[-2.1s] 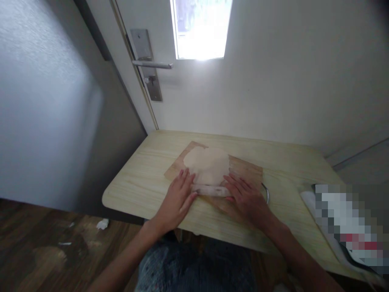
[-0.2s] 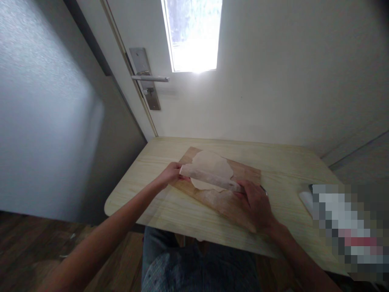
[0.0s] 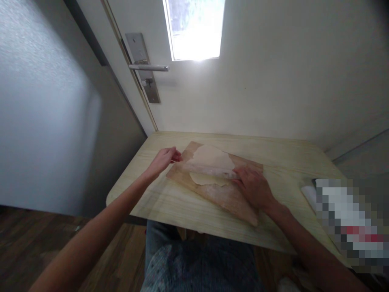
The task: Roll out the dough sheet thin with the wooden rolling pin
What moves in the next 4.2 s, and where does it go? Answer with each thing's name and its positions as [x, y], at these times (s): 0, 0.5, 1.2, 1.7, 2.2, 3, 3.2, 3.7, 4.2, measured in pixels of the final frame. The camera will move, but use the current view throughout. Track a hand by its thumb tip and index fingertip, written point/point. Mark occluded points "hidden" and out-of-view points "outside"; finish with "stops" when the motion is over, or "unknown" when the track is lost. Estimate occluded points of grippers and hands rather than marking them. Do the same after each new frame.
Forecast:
left hand: [178, 149]/[182, 158] [205, 157]/[206, 154] [203, 176]/[216, 164] [203, 177]/[217, 167] [203, 177]/[216, 168] [203, 179]/[214, 170] [202, 179]/[214, 172] [202, 178]/[214, 166] [202, 177]/[214, 163]
right hand: [234, 178]/[233, 175] [233, 180]/[225, 168] [232, 184]/[217, 166] [231, 182]/[216, 170] [232, 182]/[216, 170] [232, 180]/[216, 172] [232, 182]/[217, 175] [232, 180]/[216, 173] [232, 181]/[213, 169]

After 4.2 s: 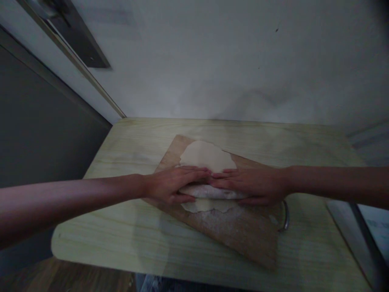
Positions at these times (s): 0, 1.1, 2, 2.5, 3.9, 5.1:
wooden rolling pin: [210, 192] [208, 200] [206, 214] [207, 224] [211, 199] [213, 227]
left hand: [195, 202]/[212, 176] [198, 207]/[218, 187] [202, 237]/[207, 184] [202, 235]/[203, 196] [196, 218]/[205, 177] [200, 269]/[208, 215]
right hand: [240, 206]/[211, 186] [220, 204]/[201, 196] [225, 231]/[201, 222] [225, 243]/[199, 236] [231, 213]/[220, 175] [239, 240]/[223, 221]

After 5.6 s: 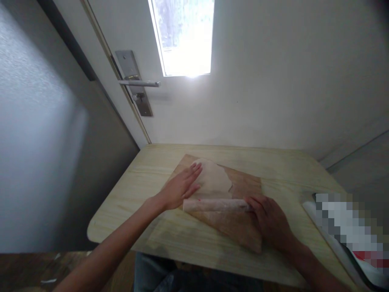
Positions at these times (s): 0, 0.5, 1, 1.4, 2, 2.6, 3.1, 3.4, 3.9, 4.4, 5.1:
wooden rolling pin: [218, 205] [229, 196] [226, 192] [225, 192] [225, 191] [244, 180] [241, 178] [233, 187] [236, 189] [234, 190] [232, 193]
flat dough sheet: [208, 184] [208, 184] [208, 184] [205, 187] [207, 192] [199, 182] [205, 194] stops
left hand: [200, 189]/[203, 171] [224, 220]/[227, 193] [207, 173]/[203, 161] [203, 161]/[201, 154] [204, 167]/[203, 168] [185, 170]/[182, 174] [178, 171]/[174, 182] [209, 156]/[207, 158] [229, 158]/[223, 158] [224, 163]/[222, 155] [216, 167]/[217, 156]
right hand: [254, 210]/[244, 200] [253, 206]/[249, 195] [254, 206]/[250, 196] [254, 206]/[250, 196] [256, 206]/[250, 195] [263, 200]/[261, 189] [261, 199]/[256, 189] [256, 204]/[246, 195] [254, 204]/[245, 193] [253, 206]/[244, 194] [260, 216]/[240, 196]

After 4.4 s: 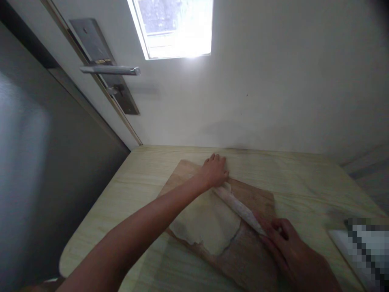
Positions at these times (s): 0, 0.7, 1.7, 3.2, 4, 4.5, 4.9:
wooden rolling pin: [240, 209] [238, 215] [243, 216] [239, 230] [229, 250] [236, 222] [243, 223]
left hand: [227, 172]/[224, 160] [218, 178]/[219, 163] [206, 166]/[204, 153] [244, 212]/[243, 182] [220, 245]/[220, 208] [179, 194]/[182, 190] [185, 185]/[184, 183]
right hand: [266, 237]/[253, 217] [275, 250]/[250, 225] [272, 250]/[256, 221] [278, 266]/[253, 239] [271, 287]/[242, 255] [265, 273]/[255, 239] [268, 273]/[257, 242]

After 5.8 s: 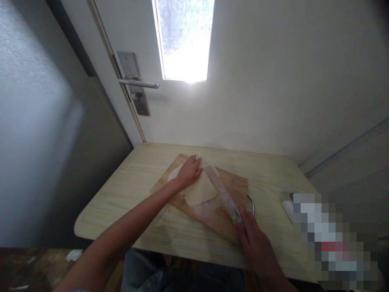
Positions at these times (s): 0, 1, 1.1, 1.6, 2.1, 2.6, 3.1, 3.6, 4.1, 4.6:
wooden rolling pin: [224, 195] [218, 197] [213, 197] [204, 189] [204, 193] [208, 200] [209, 204] [201, 188] [204, 194] [205, 200]
left hand: [201, 167]/[201, 158] [191, 186]/[191, 176] [187, 175]/[189, 169] [193, 180]/[194, 170] [196, 187]/[196, 173] [200, 201]/[202, 182] [202, 204]/[202, 185] [189, 171]/[187, 167] [196, 184]/[193, 170] [201, 196]/[198, 178]
right hand: [238, 224]/[234, 211] [243, 212]/[235, 201] [240, 206]/[231, 196] [214, 181]/[210, 173] [217, 179]/[213, 171] [222, 191]/[216, 180] [223, 197]/[218, 185] [208, 170]/[208, 162] [211, 177]/[207, 168] [216, 184]/[211, 175]

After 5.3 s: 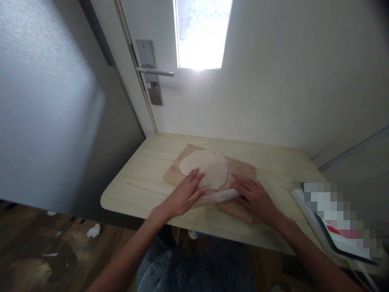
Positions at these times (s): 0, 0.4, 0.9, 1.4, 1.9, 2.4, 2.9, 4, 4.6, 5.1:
left hand: [204, 192]/[205, 175] [202, 193]/[208, 172] [202, 190]/[209, 182] [205, 189]/[208, 186] [207, 185]/[209, 183] [208, 181]/[208, 183] [212, 185]/[210, 183] [214, 185]/[211, 186] [213, 185]/[212, 182] [208, 184]/[203, 185]

